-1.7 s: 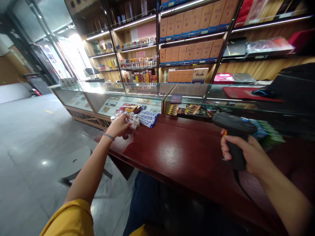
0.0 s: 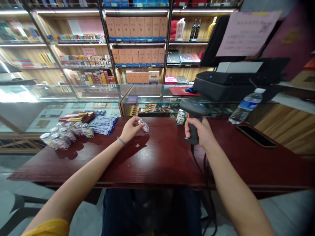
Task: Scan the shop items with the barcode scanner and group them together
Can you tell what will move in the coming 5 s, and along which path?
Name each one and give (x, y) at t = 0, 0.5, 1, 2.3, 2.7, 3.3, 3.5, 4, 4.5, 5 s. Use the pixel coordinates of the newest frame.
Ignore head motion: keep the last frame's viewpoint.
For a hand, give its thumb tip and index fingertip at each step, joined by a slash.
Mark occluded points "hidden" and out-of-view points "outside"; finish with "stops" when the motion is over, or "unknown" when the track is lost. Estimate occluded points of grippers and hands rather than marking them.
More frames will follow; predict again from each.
black barcode scanner: (193, 117) (219, 116) (227, 119) (227, 118) (224, 119) (193, 121) (181, 124) (175, 123) (178, 126) (172, 129)
small clear jar of pink candy: (144, 126) (165, 126) (181, 124) (183, 121) stops
small clear jar of yellow candy: (88, 132) (88, 132) (88, 132) (88, 132) (88, 132) (88, 132) (88, 132) (87, 133) (125, 112) (136, 115)
left hand: (144, 124)/(142, 120) (169, 124)/(164, 122) (184, 123)/(179, 119) (182, 127)/(179, 123) (170, 120)/(167, 115) (89, 133)/(87, 130) (81, 134)/(79, 127) (89, 132)/(86, 127) (120, 116)/(117, 109) (132, 118)/(128, 113)
right hand: (187, 118)/(187, 120) (213, 117)/(211, 116) (221, 119)/(218, 118) (221, 119)/(219, 118) (217, 119)/(215, 119) (186, 122)/(188, 126) (174, 124)/(174, 124) (168, 125)/(168, 124) (170, 127)/(170, 127) (165, 135)/(167, 137)

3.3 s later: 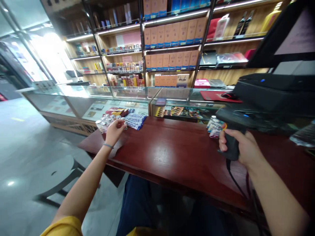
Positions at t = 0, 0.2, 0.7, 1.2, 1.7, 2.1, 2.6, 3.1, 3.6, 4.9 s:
black barcode scanner: (233, 130) (217, 130) (209, 128) (211, 131) (204, 134) (213, 130) (268, 134) (285, 139) (286, 140) (276, 138)
small clear jar of yellow candy: (123, 124) (123, 124) (123, 125) (156, 112) (165, 116) (167, 119) (181, 127) (213, 137) (219, 135) (218, 137)
left hand: (126, 125)/(124, 122) (120, 125)/(119, 119) (125, 124)/(124, 120) (153, 114)/(150, 109) (162, 118)/(158, 113) (163, 119)/(161, 114) (185, 123)/(179, 119) (220, 134)/(212, 130) (225, 135)/(217, 129) (193, 132)/(192, 124)
right hand: (222, 129)/(225, 134) (207, 129)/(207, 129) (200, 130)/(200, 129) (201, 132)/(201, 132) (195, 139)/(197, 142) (204, 134)/(205, 135) (255, 134)/(254, 132) (275, 139)/(271, 138) (275, 139)/(270, 138) (264, 138)/(262, 136)

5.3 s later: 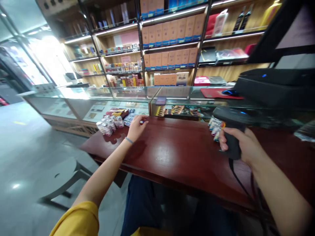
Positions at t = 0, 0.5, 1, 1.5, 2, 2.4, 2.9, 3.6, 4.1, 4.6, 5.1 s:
black barcode scanner: (232, 128) (197, 128) (199, 131) (203, 129) (198, 129) (199, 129) (256, 124) (273, 126) (272, 126) (273, 127) (249, 126)
small clear jar of pink candy: hidden (103, 127) (107, 129) (155, 119) (168, 114) (169, 115) (178, 115) (204, 118) stops
left hand: (147, 122)/(148, 118) (107, 128)/(104, 123) (109, 133)/(106, 126) (155, 121)/(154, 110) (168, 117)/(161, 111) (167, 118)/(161, 111) (179, 117)/(173, 111) (207, 121)/(204, 113) (202, 124)/(205, 115) (200, 124)/(201, 111) (162, 120)/(163, 115)
right hand: (223, 128)/(223, 132) (188, 129)/(188, 130) (190, 133)/(191, 133) (194, 131)/(194, 130) (192, 134)/(196, 135) (192, 133)/(197, 135) (245, 125)/(244, 126) (262, 127)/(257, 126) (260, 127)/(257, 125) (260, 127)/(257, 125) (239, 126)/(237, 126)

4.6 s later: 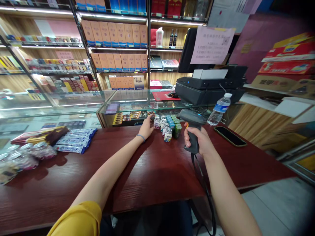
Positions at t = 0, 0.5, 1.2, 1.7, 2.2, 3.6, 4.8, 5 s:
black barcode scanner: (193, 126) (180, 128) (145, 141) (146, 140) (150, 138) (149, 139) (205, 149) (209, 153)
small clear jar of pink candy: hidden hidden outside outside (33, 159) (105, 137) (157, 126) (156, 125)
left hand: (154, 128)/(152, 115) (113, 133)/(113, 127) (21, 164)/(14, 154) (25, 165)/(24, 154) (68, 145)/(68, 136) (113, 136)/(112, 127) (159, 127)/(155, 123) (159, 126)/(155, 123)
right hand: (186, 128)/(185, 125) (173, 130)/(173, 130) (137, 145)/(139, 143) (138, 144)/(140, 142) (142, 142)/(143, 140) (143, 145)/(147, 147) (195, 151)/(195, 150) (196, 155)/(199, 166)

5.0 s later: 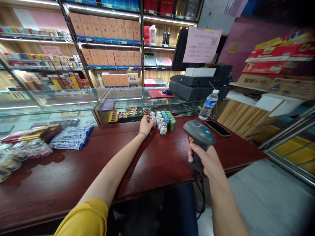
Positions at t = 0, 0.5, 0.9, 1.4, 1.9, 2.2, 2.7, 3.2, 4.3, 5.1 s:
black barcode scanner: (199, 140) (180, 128) (151, 123) (141, 128) (143, 129) (145, 128) (148, 125) (144, 129) (171, 121) (176, 122)
small clear jar of pale candy: outside outside outside outside outside (6, 142) (112, 119) (117, 120) (146, 126) (153, 126)
left hand: (155, 121)/(151, 118) (132, 123)/(130, 117) (30, 145)/(29, 140) (3, 170)/outside outside (17, 144)/outside (115, 120)/(106, 116) (119, 121)/(112, 120) (152, 128)/(146, 122) (153, 131)/(151, 127)
right hand: (188, 142)/(191, 152) (172, 133)/(172, 133) (144, 126)/(149, 129) (134, 134)/(136, 133) (136, 134)/(139, 133) (138, 132)/(140, 131) (142, 130)/(144, 129) (139, 135)/(144, 135) (164, 124)/(167, 125) (170, 124)/(172, 125)

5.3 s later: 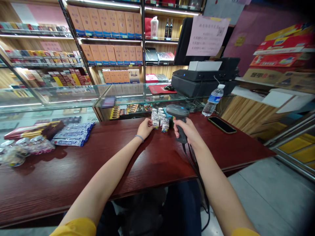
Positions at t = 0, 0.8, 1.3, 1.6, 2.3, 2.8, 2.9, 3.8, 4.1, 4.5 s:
black barcode scanner: (179, 118) (173, 120) (147, 123) (139, 125) (143, 126) (146, 124) (147, 123) (141, 130) (143, 127) (160, 120)
small clear jar of pink candy: (43, 145) (43, 145) (43, 145) (43, 145) (44, 144) (80, 117) (92, 114) (113, 117) (113, 117) (118, 119)
left hand: (155, 127)/(152, 124) (140, 120)/(137, 115) (68, 130)/(63, 126) (36, 140)/(29, 137) (45, 143)/(41, 139) (73, 123)/(65, 119) (85, 120)/(77, 116) (108, 123)/(104, 118) (108, 122)/(103, 118) (112, 121)/(110, 115)
right hand: (173, 120)/(175, 121) (168, 122)/(169, 122) (140, 126)/(142, 127) (132, 129)/(135, 128) (135, 130)/(138, 129) (139, 128)/(141, 127) (139, 127)/(142, 127) (135, 136)/(139, 138) (137, 133)/(144, 139) (153, 124)/(155, 126)

